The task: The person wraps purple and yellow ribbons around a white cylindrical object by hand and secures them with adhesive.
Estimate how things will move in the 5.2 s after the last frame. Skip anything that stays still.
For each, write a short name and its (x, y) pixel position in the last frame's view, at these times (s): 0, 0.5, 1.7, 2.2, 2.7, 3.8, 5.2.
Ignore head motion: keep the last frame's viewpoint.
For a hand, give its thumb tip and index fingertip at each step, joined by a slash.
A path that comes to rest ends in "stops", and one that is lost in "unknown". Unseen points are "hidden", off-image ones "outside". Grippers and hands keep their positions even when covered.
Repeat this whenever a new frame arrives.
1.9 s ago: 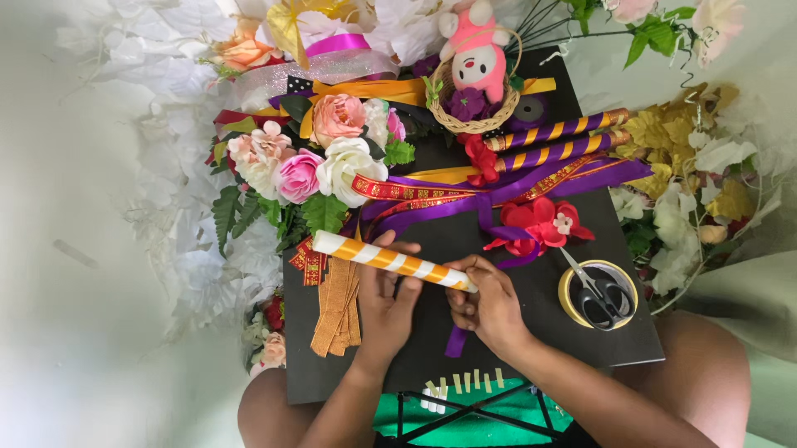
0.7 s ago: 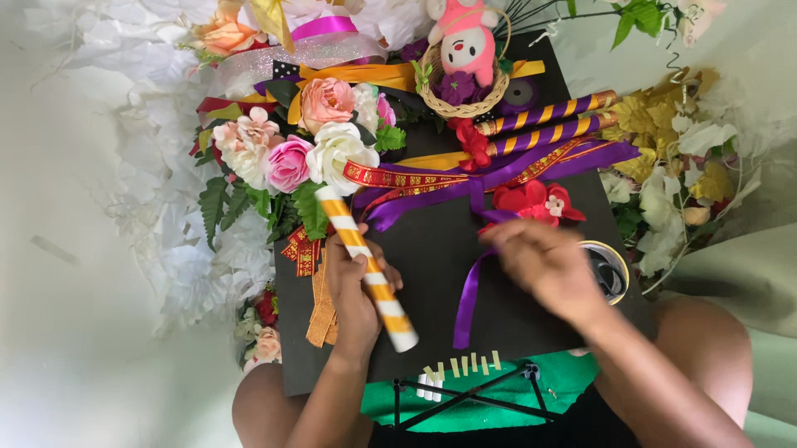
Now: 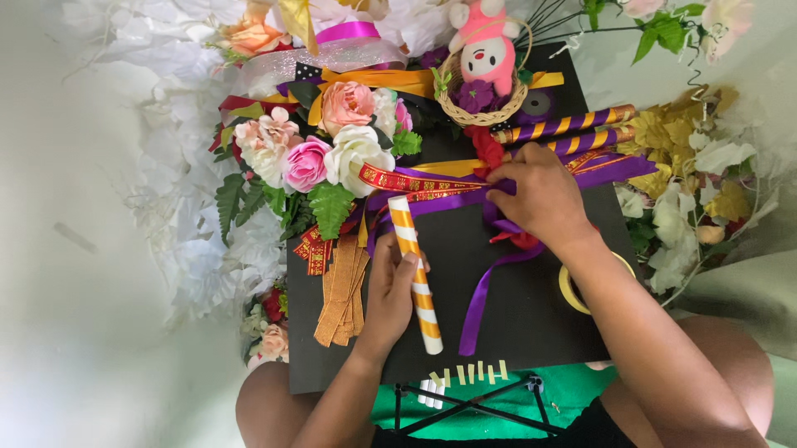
white tube with yellow spiral ribbon: (416, 274) (425, 281) (412, 306) (410, 307) (420, 312) (442, 313) (444, 316)
purple satin ribbon strip: (498, 261) (495, 258) (474, 294) (474, 293) (474, 285) (471, 300) (470, 314)
left hand: (412, 255)/(417, 235) (437, 266)/(415, 249) (427, 263)/(414, 242) (429, 265)/(407, 247) (414, 270)/(428, 234) (420, 266)/(434, 234) (411, 258)/(426, 230)
right hand: (494, 191)/(494, 179) (529, 197)/(533, 199) (448, 271)/(442, 251) (448, 276)/(441, 259) (462, 256)/(451, 250) (435, 263)/(433, 263) (435, 265)/(435, 264)

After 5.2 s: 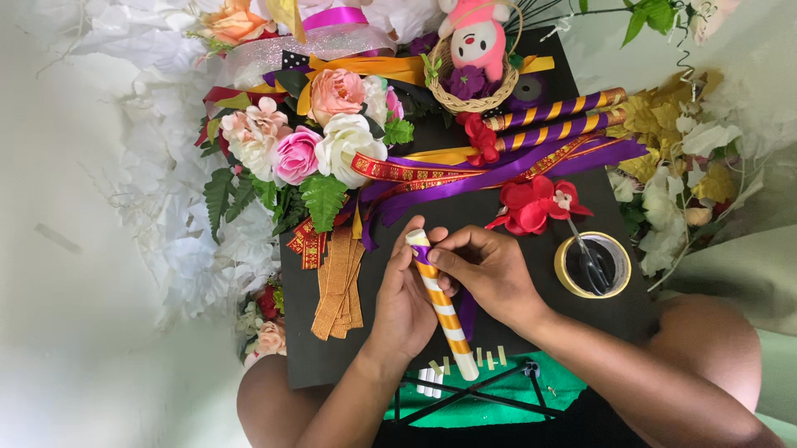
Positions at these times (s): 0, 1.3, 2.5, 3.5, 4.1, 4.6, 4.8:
white tube with yellow spiral ribbon: (442, 305) (443, 308) (441, 307) (430, 306) (424, 300) (425, 294) (425, 293)
purple satin ribbon strip: (468, 302) (468, 301) (470, 297) (473, 290) (471, 286) (467, 289) (464, 289)
left hand: (407, 249)/(421, 219) (403, 250)/(418, 231) (405, 252)/(420, 223) (445, 271)/(413, 212) (427, 264)/(414, 227) stops

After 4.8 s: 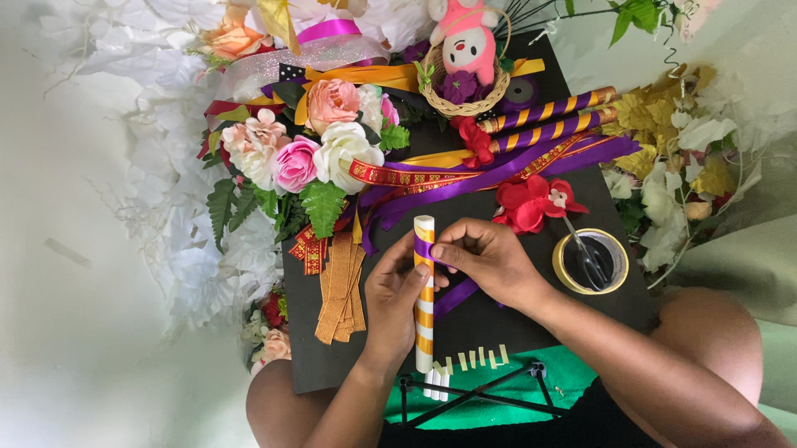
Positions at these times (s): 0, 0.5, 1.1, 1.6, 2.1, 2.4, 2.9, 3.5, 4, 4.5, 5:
white tube with yellow spiral ribbon: (425, 294) (426, 294) (427, 294) (443, 275) (450, 274) (449, 284) (442, 281) (431, 297) (424, 296) (433, 297) (434, 296)
purple satin ribbon strip: (463, 289) (464, 289) (466, 285) (482, 286) (489, 287) (491, 288) (492, 289) (490, 304) (481, 298) stops
left hand: (427, 268)/(419, 232) (441, 278)/(421, 229) (445, 284)/(415, 236) (451, 275)/(445, 242) (471, 267)/(455, 229) (479, 267)/(473, 236) (474, 264)/(464, 245) (468, 277)/(463, 264) (459, 272)/(451, 261) (466, 272)/(456, 264) (466, 275)/(458, 264)
right hand: (433, 248)/(432, 250) (436, 255)/(436, 252) (444, 247)/(440, 243) (462, 251)/(463, 217) (473, 242)/(478, 232) (480, 239)/(486, 230) (474, 254)/(478, 243) (469, 255)/(492, 273) (467, 251)/(471, 271) (472, 259)/(482, 270) (466, 259)/(479, 277)

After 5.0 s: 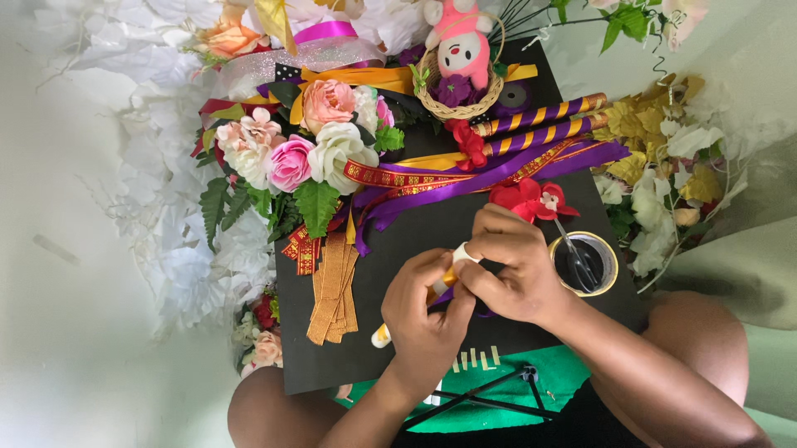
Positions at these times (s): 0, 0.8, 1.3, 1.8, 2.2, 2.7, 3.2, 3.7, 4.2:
white tube with yellow spiral ribbon: (427, 295) (437, 288) (450, 306) (451, 299) (446, 285) (444, 288) stops
purple satin ribbon strip: (476, 302) (485, 286) (497, 284) (499, 285) (487, 277) stops
left hand: (459, 274)/(451, 263) (461, 274)/(446, 255) (454, 269)/(451, 249) (454, 269)/(453, 253) (436, 252)/(437, 234) (419, 242)/(442, 231) (412, 242)/(442, 233) (409, 241)/(441, 238) (412, 244)/(440, 240)
right hand: (459, 258)/(472, 276) (527, 207)/(503, 212) (467, 262)/(468, 273) (468, 261)/(469, 276) (461, 254)/(457, 255) (461, 254)/(455, 256) (462, 253)/(457, 254) (453, 259)/(447, 262) (449, 261)/(444, 267)

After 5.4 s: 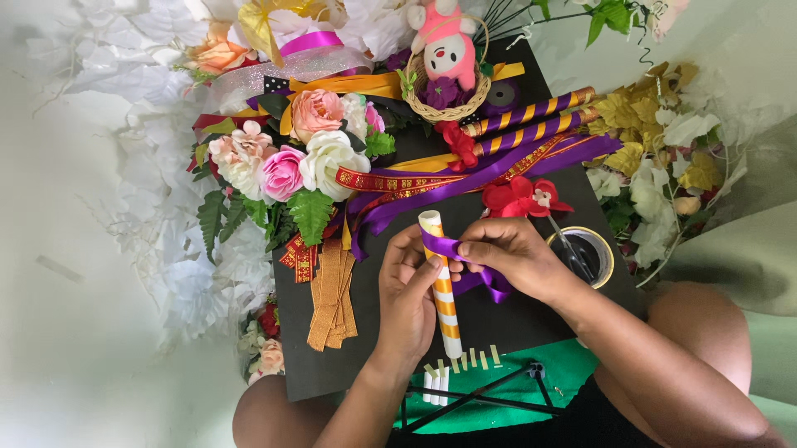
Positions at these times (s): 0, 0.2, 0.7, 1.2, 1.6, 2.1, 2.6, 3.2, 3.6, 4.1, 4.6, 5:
white tube with yellow spiral ribbon: (442, 285) (444, 283) (442, 283) (440, 286) (439, 286) (439, 286) (442, 288) (442, 277) (441, 278) (443, 271) stops
purple satin ribbon strip: (483, 276) (483, 276) (483, 275) (471, 279) (459, 285) (472, 285) (484, 278) (484, 277) (484, 275) (481, 279) stops
left hand: (439, 258)/(425, 228) (438, 256)/(416, 220) (433, 253)/(430, 217) (438, 258)/(434, 225) (437, 251)/(435, 217) (436, 255)/(437, 223) (451, 270)/(439, 222) (458, 264)/(432, 226) (452, 263)/(433, 231) (459, 267)/(436, 225) (451, 264)/(431, 223) (445, 259)/(430, 225)
right hand: (457, 248)/(454, 261) (458, 246)/(454, 259) (456, 242)/(455, 255) (450, 245)/(455, 254) (451, 254)/(440, 236) (448, 265)/(441, 224) (452, 255)/(451, 261) (449, 244)/(450, 247) stops

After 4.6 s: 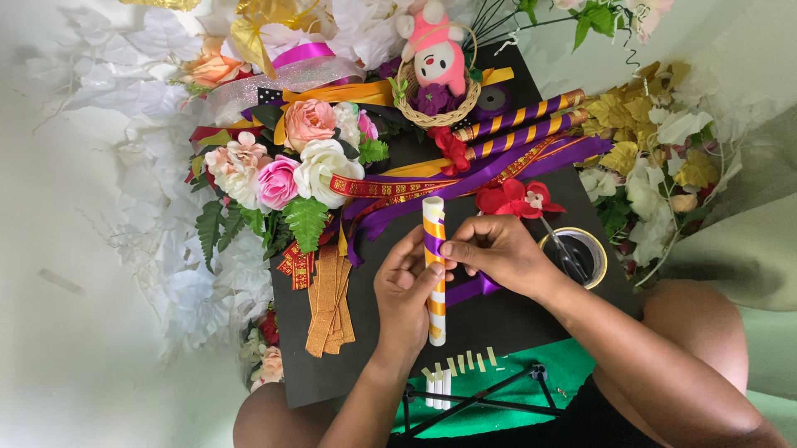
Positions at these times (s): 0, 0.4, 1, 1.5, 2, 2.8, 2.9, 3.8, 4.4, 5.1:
purple satin ribbon strip: (477, 285) (474, 288) (491, 302) (491, 297) (493, 297) (491, 295) (491, 293) (481, 290) stops
left hand: (444, 267)/(424, 227) (438, 263)/(423, 230) (436, 260)/(426, 228) (444, 266)/(431, 231) (447, 273)/(434, 238) stops

